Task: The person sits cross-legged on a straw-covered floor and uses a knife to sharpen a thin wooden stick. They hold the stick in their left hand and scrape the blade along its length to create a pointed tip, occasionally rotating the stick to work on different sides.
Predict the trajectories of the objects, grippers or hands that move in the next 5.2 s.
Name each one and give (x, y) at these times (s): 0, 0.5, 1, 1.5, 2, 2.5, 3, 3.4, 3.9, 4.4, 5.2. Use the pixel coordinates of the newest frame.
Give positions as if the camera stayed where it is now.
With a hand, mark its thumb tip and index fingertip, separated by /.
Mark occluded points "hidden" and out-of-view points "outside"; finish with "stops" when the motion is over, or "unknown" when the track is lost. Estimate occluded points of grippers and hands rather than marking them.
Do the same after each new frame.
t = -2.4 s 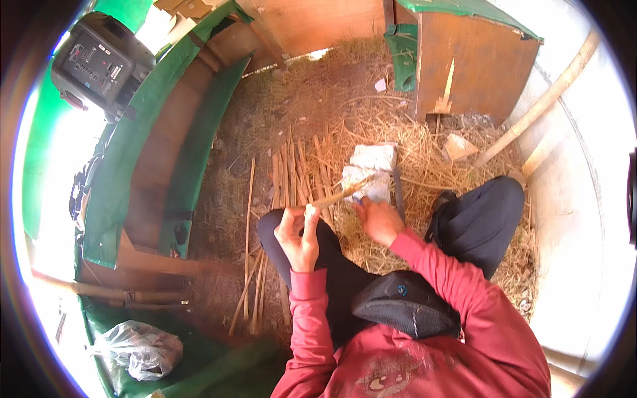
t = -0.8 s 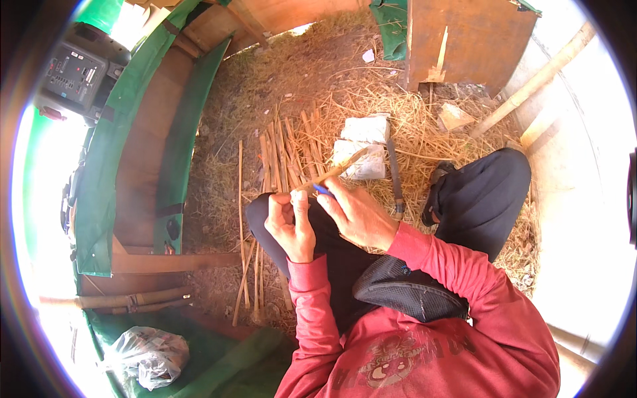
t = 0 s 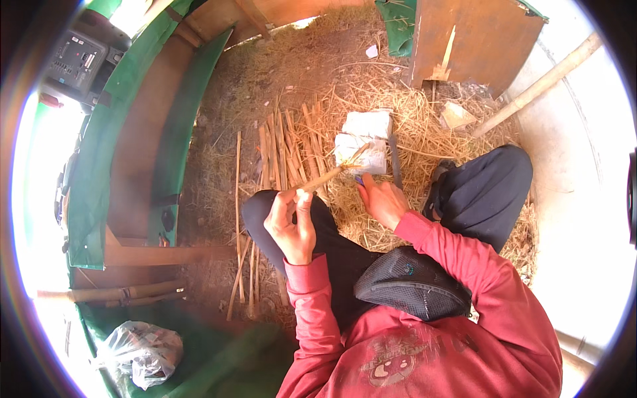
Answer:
thin bamboo stick: (331, 173) (327, 172) (329, 167) (320, 171) (329, 161) (330, 160) (332, 162) (335, 162) (333, 167) stops
small blue-handled knife: (358, 179) (355, 175) (342, 178) (336, 184) (348, 170) (338, 170) (342, 169) (350, 174) (351, 172) (343, 179) (331, 180)
right hand: (357, 186)/(363, 182) (352, 184)/(358, 180) (341, 185)/(348, 180) (336, 188)/(344, 183) (339, 182)/(347, 174) (337, 182)/(346, 177) (339, 177)/(346, 168) (342, 183)/(350, 177) (349, 178)/(358, 172) (339, 185)/(347, 179) (332, 188)/(340, 181)

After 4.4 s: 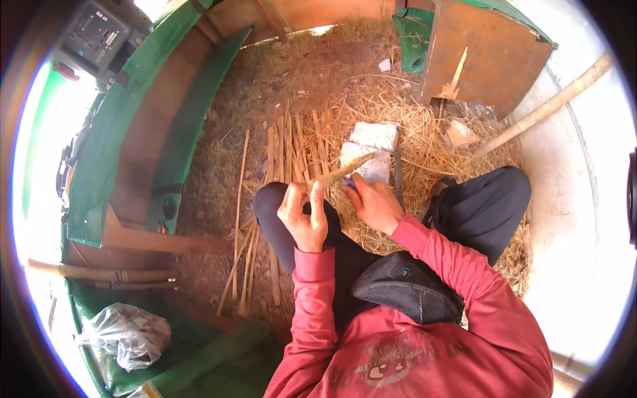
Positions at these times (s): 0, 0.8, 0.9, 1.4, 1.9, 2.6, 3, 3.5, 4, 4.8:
thin bamboo stick: (342, 171) (339, 172) (343, 171) (344, 172) (343, 169) (346, 173) (344, 180) (349, 183) (342, 189) (357, 175)
small blue-handled knife: (350, 184) (340, 184) (340, 188) (361, 183) (341, 181) (349, 186) (363, 183) (365, 188) (343, 197) (366, 182)
left hand: (317, 184)/(312, 195) (311, 184)/(308, 182) (313, 184)/(312, 180) (317, 185)/(316, 178) (310, 179)/(308, 178) (314, 182)/(311, 185) (317, 191)/(314, 192) (324, 196)/(323, 189) (312, 204)/(311, 195) (325, 192)/(323, 187)
right hand: (347, 190)/(354, 186) (340, 191)/(348, 186) (344, 193)/(351, 189) (355, 191)/(362, 187) (340, 188)/(348, 180) (346, 191)/(354, 187) (361, 189)/(369, 186) (362, 194)/(369, 192) (346, 206)/(354, 200) (359, 191)/(368, 189)

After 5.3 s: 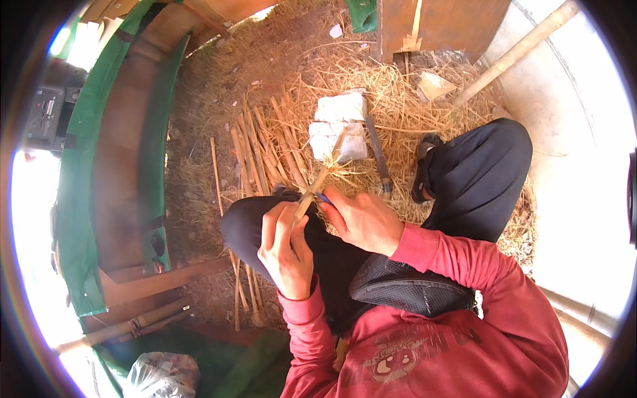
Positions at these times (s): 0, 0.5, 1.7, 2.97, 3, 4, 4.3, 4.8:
thin bamboo stick: (320, 177) (318, 173) (303, 164) (280, 116) (281, 114) (272, 135) (272, 132) (282, 135)
small blue-handled knife: (322, 198) (342, 175) (339, 160) (363, 216) stops
long steel machete: (378, 151) (378, 151) (378, 151) (386, 145) (387, 141) (333, 41) (319, 126) (359, 151)
left hand: (296, 216)/(294, 205) (300, 213)/(292, 203) (285, 199)/(279, 200) (244, 118)/(236, 108) (244, 116)/(235, 106) (239, 118)/(229, 115) (242, 122)/(233, 120) (244, 119)/(238, 113)
right hand: (325, 209)/(332, 196) (342, 186)/(352, 178) (335, 198)/(343, 189) (393, 166)/(394, 167) (393, 161)/(394, 162) (347, 133)/(347, 139) (349, 154)/(352, 160) (368, 170)/(373, 167)

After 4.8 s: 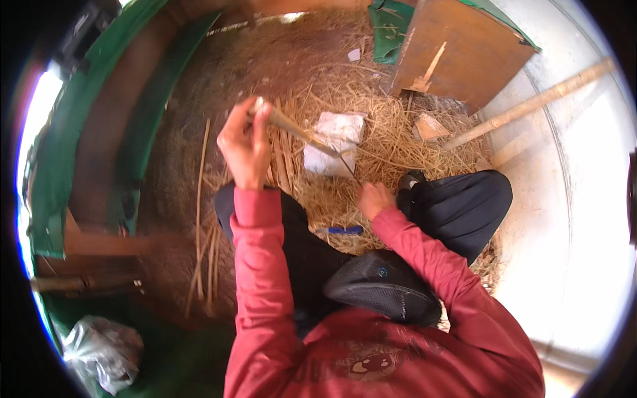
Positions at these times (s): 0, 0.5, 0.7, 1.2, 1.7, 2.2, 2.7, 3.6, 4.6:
thin bamboo stick: (299, 132) (294, 136) (298, 137) (297, 136) (303, 145) (306, 148) (306, 147) (306, 141) (306, 130)
long steel machete: (349, 169) (342, 188) (383, 167) (315, 143) (309, 102) (318, 103) (327, 91) (325, 149) (326, 130)
left hand: (271, 108)/(265, 100) (255, 120)/(256, 112) (263, 124)/(267, 116) (266, 124)/(263, 115) (266, 130)/(263, 120) (272, 134)/(266, 124) (268, 131)/(254, 126) (279, 117)/(262, 115) (276, 97)/(262, 95)
right hand: (356, 187)/(359, 186) (363, 196)/(377, 205) (388, 183)/(398, 188) (348, 179)/(353, 183) (350, 175)/(352, 176) (344, 179)/(345, 178) (348, 174)/(350, 179) (348, 169)/(353, 182) (355, 153)/(349, 168)

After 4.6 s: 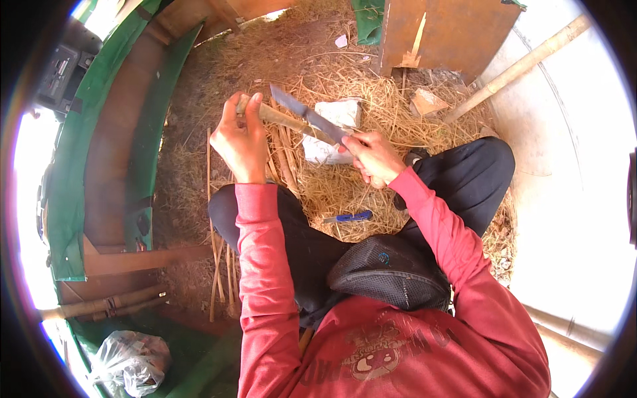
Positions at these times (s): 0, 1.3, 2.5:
long steel machete: (316, 119) (330, 142) (315, 129)
right hand: (346, 138)/(343, 153) (342, 154)/(346, 160) (328, 160)/(331, 164)

